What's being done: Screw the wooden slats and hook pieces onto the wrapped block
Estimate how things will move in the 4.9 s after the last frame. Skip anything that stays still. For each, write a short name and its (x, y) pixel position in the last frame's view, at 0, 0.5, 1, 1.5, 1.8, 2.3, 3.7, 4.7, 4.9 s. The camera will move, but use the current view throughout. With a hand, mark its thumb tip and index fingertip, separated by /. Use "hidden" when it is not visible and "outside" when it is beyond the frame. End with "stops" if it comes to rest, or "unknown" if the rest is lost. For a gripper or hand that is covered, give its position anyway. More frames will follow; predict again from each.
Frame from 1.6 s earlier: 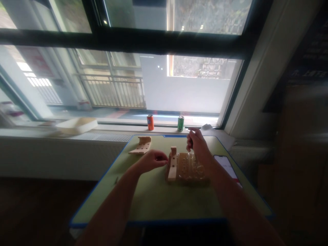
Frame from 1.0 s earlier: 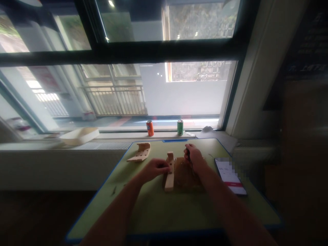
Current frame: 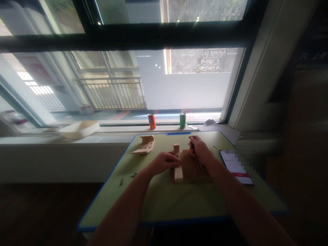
black-handled screwdriver: (194, 150) (194, 151) (178, 128) (179, 141) (177, 141) (176, 142) (181, 146) (182, 149) (179, 149)
left hand: (180, 165)/(182, 163) (176, 164)/(177, 160) (169, 136)/(171, 135) (179, 149)/(178, 147) (174, 150)/(174, 147) (175, 148)/(174, 145) (181, 152)/(180, 143) (184, 157)/(185, 147) (181, 154)/(182, 149)
right hand: (190, 139)/(190, 139) (190, 138)/(189, 140) (172, 123)/(169, 120) (174, 140)/(172, 135) (173, 140)/(171, 137) (173, 140)/(172, 137) (183, 142)/(183, 138) (184, 146)/(182, 145) (178, 144)/(183, 145)

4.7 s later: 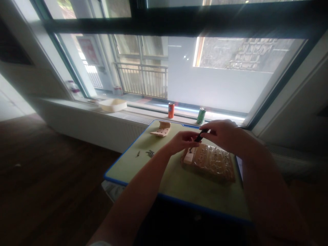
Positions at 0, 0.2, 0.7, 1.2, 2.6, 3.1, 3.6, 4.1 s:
left hand: (199, 146)/(201, 138) (196, 143)/(197, 139) (197, 144)/(197, 139) (197, 144)/(197, 138) (194, 141)/(198, 139) (193, 140)/(195, 139) (193, 141)/(197, 139) (193, 143)/(195, 142)
right hand: (202, 135)/(200, 134) (197, 132)/(200, 135) (195, 130)/(201, 132) (196, 130)/(200, 130) (196, 130)/(195, 127) (196, 127)/(194, 129) (196, 128)/(194, 127) (193, 129)/(190, 128)

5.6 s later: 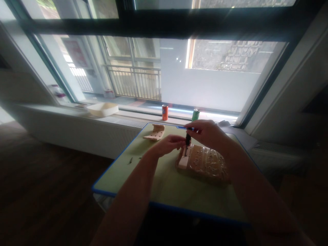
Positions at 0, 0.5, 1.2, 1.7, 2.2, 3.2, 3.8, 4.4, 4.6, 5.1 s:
left hand: (185, 144)/(189, 143) (184, 144)/(187, 145) (186, 149)/(186, 142) (186, 149)/(189, 143) (186, 146)/(188, 142) (188, 149)/(190, 149) (188, 150)/(190, 143) (187, 151)/(188, 144) (186, 146)/(188, 144) (186, 148)/(188, 146)
right hand: (188, 132)/(185, 128) (186, 134)/(183, 133) (185, 134)/(187, 133) (184, 135)/(191, 136) (186, 135)/(188, 133) (185, 136)/(193, 138) (186, 134)/(193, 136) (181, 137)/(195, 139) (184, 138)/(190, 137) (184, 139)/(191, 141)

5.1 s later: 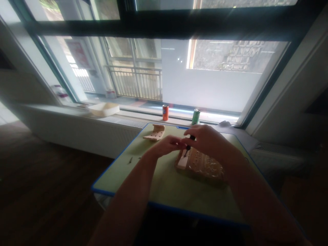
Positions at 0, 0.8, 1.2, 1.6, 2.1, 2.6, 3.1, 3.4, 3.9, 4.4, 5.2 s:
black-handled screwdriver: (190, 143) (187, 142) (186, 142) (188, 141) (187, 141) (184, 139) (187, 140) (187, 140) (186, 139) (185, 139) (219, 149)
right hand: (183, 139)/(189, 142) (181, 138)/(191, 140) (186, 140)/(189, 143) (183, 136)/(192, 139) (181, 135)/(191, 138) (179, 135)/(188, 136) (182, 133)/(191, 138) (184, 137)/(186, 138) (184, 137)/(188, 140) (181, 139)/(186, 141) (219, 152)/(214, 149)

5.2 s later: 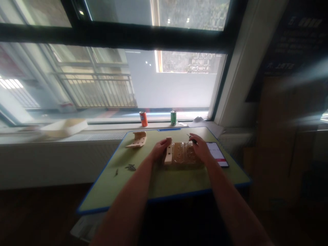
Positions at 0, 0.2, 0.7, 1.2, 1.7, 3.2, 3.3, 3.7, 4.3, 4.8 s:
black-handled screwdriver: (193, 140) (196, 138) (198, 141) (197, 137) (169, 136) (166, 137) (166, 136) (170, 135) (195, 136) (194, 132)
plastic-wrapped wooden block: (182, 154) (185, 154) (186, 154) (185, 156) (180, 158) (183, 155) (183, 155) (183, 155) (179, 153) (177, 145)
wooden hook piece: (169, 151) (169, 150) (170, 151) (169, 155) (169, 159) (169, 158) (169, 158) (169, 158) (165, 150) (164, 149)
left hand: (171, 142)/(172, 141) (171, 142)/(173, 141) (171, 145)/(174, 143) (171, 144)/(174, 145) (171, 146)/(169, 150) unknown
right hand: (194, 143)/(190, 141) (196, 141)/(194, 139) (197, 143)/(196, 140) (197, 139)/(196, 136) (166, 137)/(166, 132) (167, 140)/(166, 129) (168, 140)/(166, 129) (168, 139)/(169, 130) (195, 128)/(196, 128) (190, 132)/(192, 130)

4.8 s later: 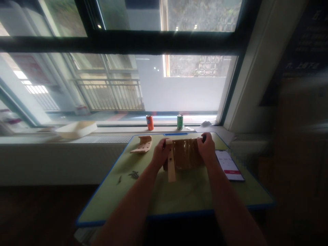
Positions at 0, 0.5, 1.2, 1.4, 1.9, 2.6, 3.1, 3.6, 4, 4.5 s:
black-handled screwdriver: (203, 139) (206, 139) (202, 142) (201, 142) (201, 142) (200, 141) (196, 147) (193, 155) (188, 159) (187, 150)
plastic-wrapped wooden block: (184, 154) (184, 155) (186, 164) stops
wooden hook piece: (147, 145) (147, 145) (147, 145) (149, 143) (153, 143) (171, 129) (188, 137) (182, 154) (179, 161) (182, 158)
left hand: (172, 145)/(172, 142) (169, 145)/(171, 138) (145, 147)/(142, 143) (144, 150)/(146, 150) (148, 148)/(151, 146) (165, 142)/(169, 136) (177, 150)/(182, 147) (170, 142)/(170, 136) (173, 145)/(173, 142) (174, 145)/(171, 137)
right hand: (199, 139)/(201, 136) (203, 137)/(203, 136) (199, 143)/(200, 141) (198, 143)/(199, 142) (198, 143)/(198, 142) (195, 141)/(195, 141) (193, 135)/(189, 140) (186, 147)/(181, 147) (180, 152)/(179, 155) (181, 150)/(180, 151)

